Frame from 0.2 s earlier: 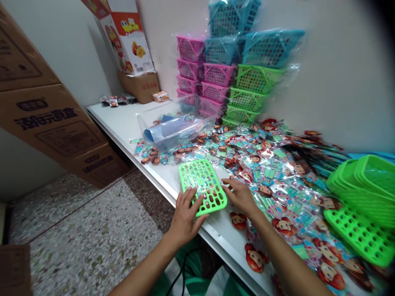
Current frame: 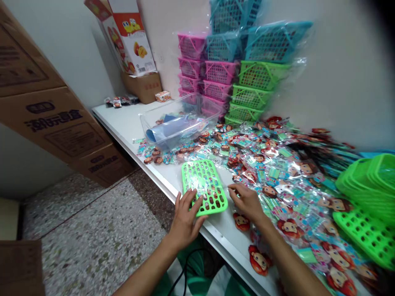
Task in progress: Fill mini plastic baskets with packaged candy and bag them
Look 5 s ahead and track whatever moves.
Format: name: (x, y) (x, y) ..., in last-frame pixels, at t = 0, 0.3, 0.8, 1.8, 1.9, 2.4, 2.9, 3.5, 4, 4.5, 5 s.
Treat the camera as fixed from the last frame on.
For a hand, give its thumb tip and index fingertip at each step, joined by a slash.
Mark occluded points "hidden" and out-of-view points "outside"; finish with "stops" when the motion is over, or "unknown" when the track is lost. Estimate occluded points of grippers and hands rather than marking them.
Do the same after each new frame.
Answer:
green plastic basket with lid in clear bag: (204, 187) (203, 187) (204, 186) (200, 185) (200, 186) (200, 186) (200, 185) (199, 185) (198, 188) (196, 189) (200, 191)
left hand: (202, 215)/(204, 197) (202, 215)/(205, 199) (202, 215)/(204, 200) (183, 199)/(185, 195) (183, 198)/(185, 194) (183, 198)/(185, 193) (181, 195)/(180, 190) (177, 192)/(178, 188) (178, 201)/(176, 195) (181, 210)/(174, 196) (198, 222)/(181, 198)
right hand: (231, 189)/(228, 188) (227, 194)/(225, 190) (231, 202)/(229, 205) (205, 194)/(200, 186) (200, 192)/(195, 185) (195, 194)/(197, 197) (188, 186)/(190, 187) (181, 183)/(184, 185) (203, 215)/(195, 199) (204, 215)/(199, 194) (215, 214)/(222, 193)

